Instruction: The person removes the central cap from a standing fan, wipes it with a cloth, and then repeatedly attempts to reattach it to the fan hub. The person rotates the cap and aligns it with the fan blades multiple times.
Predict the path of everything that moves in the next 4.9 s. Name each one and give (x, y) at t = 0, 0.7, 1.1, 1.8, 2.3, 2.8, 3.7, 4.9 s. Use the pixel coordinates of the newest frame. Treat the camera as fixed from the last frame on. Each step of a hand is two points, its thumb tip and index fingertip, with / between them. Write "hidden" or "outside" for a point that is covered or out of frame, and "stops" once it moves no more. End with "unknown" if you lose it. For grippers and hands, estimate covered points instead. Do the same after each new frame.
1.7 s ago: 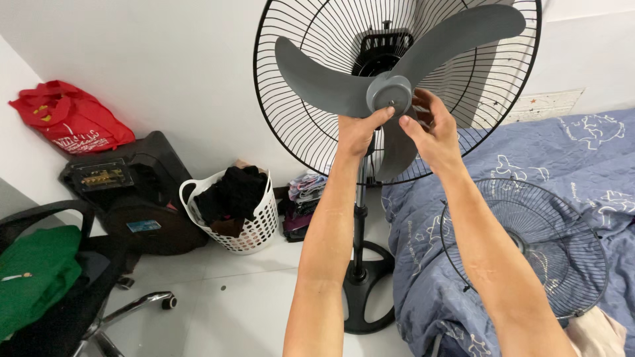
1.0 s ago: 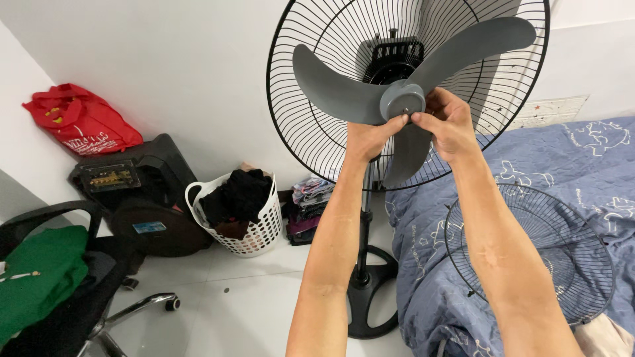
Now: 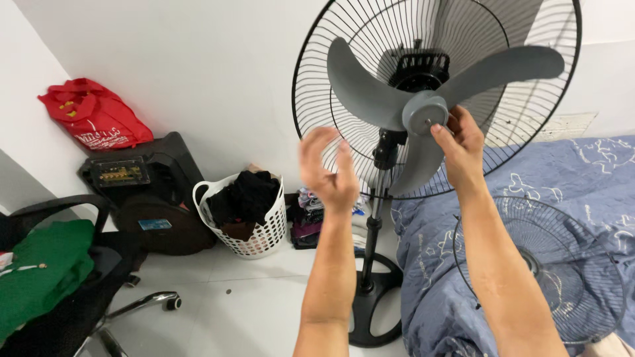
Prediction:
round black fan cap: hidden (504, 283) (504, 283) (504, 283) (504, 283) (506, 273) (510, 254) (594, 316)
left hand: (341, 141)/(335, 131) (312, 100)/(329, 94) (378, 98)/(391, 100) (361, 107)/(373, 112) (341, 237)/(343, 225) (529, 256)/(532, 254) (519, 262)/(515, 238) (588, 292)/(594, 303)
right hand: (436, 128)/(441, 103) (422, 160)/(432, 140) (421, 167)/(424, 153) (418, 162)/(419, 151) (428, 164)/(446, 143) (519, 264)/(508, 260) (521, 262)/(515, 251) (624, 356)/outside

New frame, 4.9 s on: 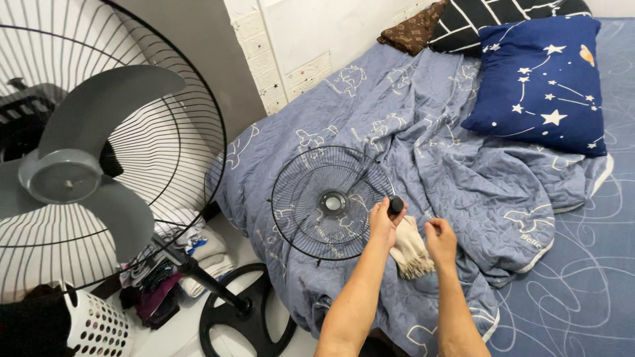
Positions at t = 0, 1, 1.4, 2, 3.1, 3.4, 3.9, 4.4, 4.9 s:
round black fan cap: (396, 205) (357, 211) (350, 213) (339, 217) (282, 217) (277, 218) (248, 220) (197, 221) (178, 231)
cream cleaning cloth: (411, 249) (399, 240) (348, 237) (349, 229) (238, 311) (209, 315) (157, 343) outside outside
left hand: (385, 192)/(392, 196) (348, 201)/(355, 197) (357, 217)/(355, 202) (335, 226)/(327, 220) (296, 237)/(289, 231) (284, 243)/(278, 236) (240, 236)/(237, 230) (199, 243)/(186, 238) (189, 254)/(168, 251)
right hand: (423, 218)/(428, 215) (404, 223)/(409, 219) (370, 210)/(368, 195) (371, 196)/(370, 190) (300, 237)/(288, 227) (284, 241)/(269, 232) (254, 226)/(239, 216) (243, 255)/(221, 252) (234, 233)/(223, 223)

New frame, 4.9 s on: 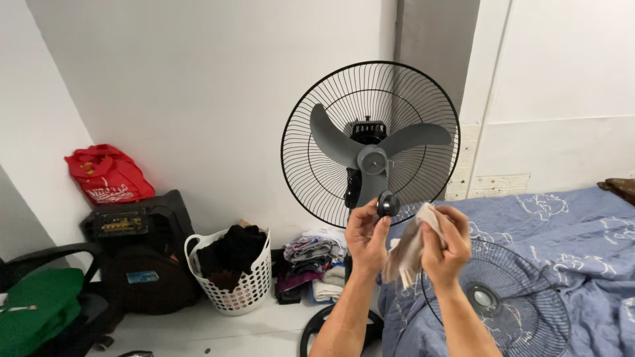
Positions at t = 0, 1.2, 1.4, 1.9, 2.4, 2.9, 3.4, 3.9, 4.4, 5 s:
round black fan cap: (388, 204) (397, 202) (399, 214) (391, 203) (390, 199) (392, 214) (389, 210) (399, 224) (392, 212) hidden
cream cleaning cloth: (413, 244) (404, 240) (414, 241) (397, 240) (414, 232) (400, 230) (403, 229) (409, 241) (406, 234) (404, 233)
left hand: (387, 219)/(379, 210) (398, 219)/(388, 193) (400, 228)/(391, 200) (390, 219)/(383, 195) (384, 210)/(379, 191) (391, 218)/(382, 210) (387, 218)/(378, 204) (399, 234)/(392, 216) (396, 222)/(389, 203) (401, 227)/(398, 209)
right hand: (426, 219)/(429, 208) (412, 219)/(407, 206) (415, 209)/(412, 198) (403, 217)/(398, 207) (420, 210)/(423, 198) (409, 210)/(408, 200) (406, 211)/(404, 197) (411, 218)/(408, 206) (413, 226)/(412, 213) (401, 219)/(396, 207)

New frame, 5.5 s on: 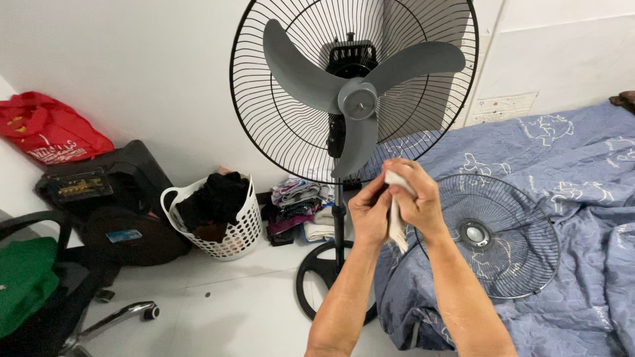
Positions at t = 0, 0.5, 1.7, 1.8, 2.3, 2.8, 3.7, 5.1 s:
round black fan cap: hidden (385, 180) (396, 196) (395, 194) (394, 189) (397, 190) (485, 212) (374, 106)
cream cleaning cloth: (397, 205) (391, 207) (405, 224) (399, 225) (409, 218) (415, 225) (519, 325) (503, 303)
left hand: (394, 193)/(389, 175) (388, 188)/(383, 170) (398, 204)/(395, 187) (394, 200)/(391, 185) (390, 192)/(384, 177) (386, 188)/(385, 178) (478, 219)/(476, 197) (360, 131)/(349, 115)
right hand: (394, 183)/(390, 166) (397, 185)/(396, 163) (402, 176)/(397, 172) (404, 182)/(402, 172) (428, 191)/(428, 178) (430, 200)/(431, 192) (519, 291)/(533, 282) (372, 120)/(382, 99)

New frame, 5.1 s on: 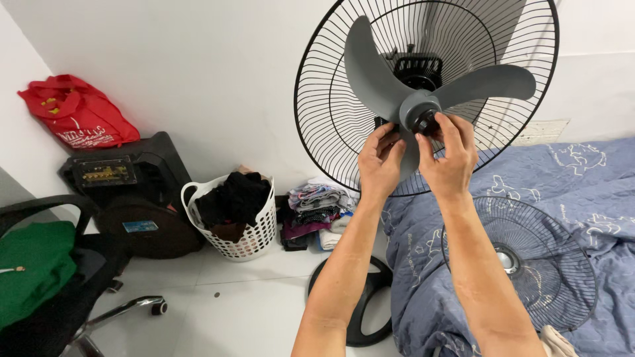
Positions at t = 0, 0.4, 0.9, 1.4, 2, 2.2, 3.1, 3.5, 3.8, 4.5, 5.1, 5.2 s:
round black fan cap: (426, 120) (424, 118) (422, 116) (421, 116) (421, 116) (422, 116) (421, 120) (418, 119) (413, 119) (419, 118) (421, 112) (422, 119)
left hand: (402, 143)/(392, 126) (407, 130)/(393, 118) (408, 128)/(400, 113) (404, 131)/(397, 112) (405, 130)/(399, 114) (406, 130)/(399, 115) (404, 126)/(398, 112) (403, 125)/(396, 112) (393, 130)/(375, 119) (418, 134)/(419, 111) (421, 136)/(432, 114) (419, 139)/(433, 115)
right hand: (421, 134)/(437, 114) (419, 131)/(436, 113) (410, 124)/(428, 107) (416, 131)/(434, 123) (416, 131)/(433, 120) (416, 129)/(431, 111) (419, 132)/(435, 130) (417, 134)/(431, 109) (411, 134)/(428, 112) (426, 141)/(448, 111) (407, 145)/(405, 145) (410, 146)/(408, 146)

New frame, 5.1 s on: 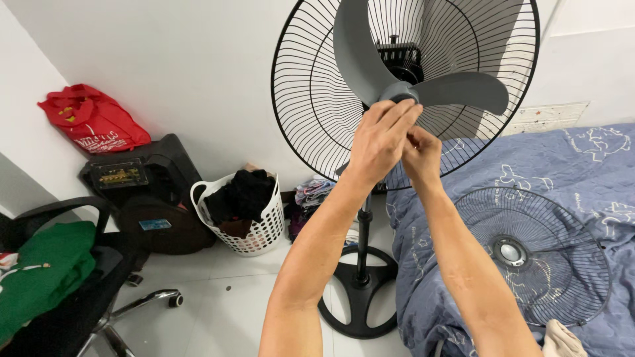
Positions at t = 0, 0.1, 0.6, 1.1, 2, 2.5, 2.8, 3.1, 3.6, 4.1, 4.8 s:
right hand: (400, 137)/(398, 137) (403, 138)/(401, 137) (411, 135)/(411, 136) (410, 131)/(411, 126) (411, 130)/(409, 129) (406, 133)/(408, 130) (409, 131)/(407, 129) (407, 133)/(407, 127) (409, 133)/(411, 138) (406, 134)/(412, 139) (401, 135)/(406, 124)

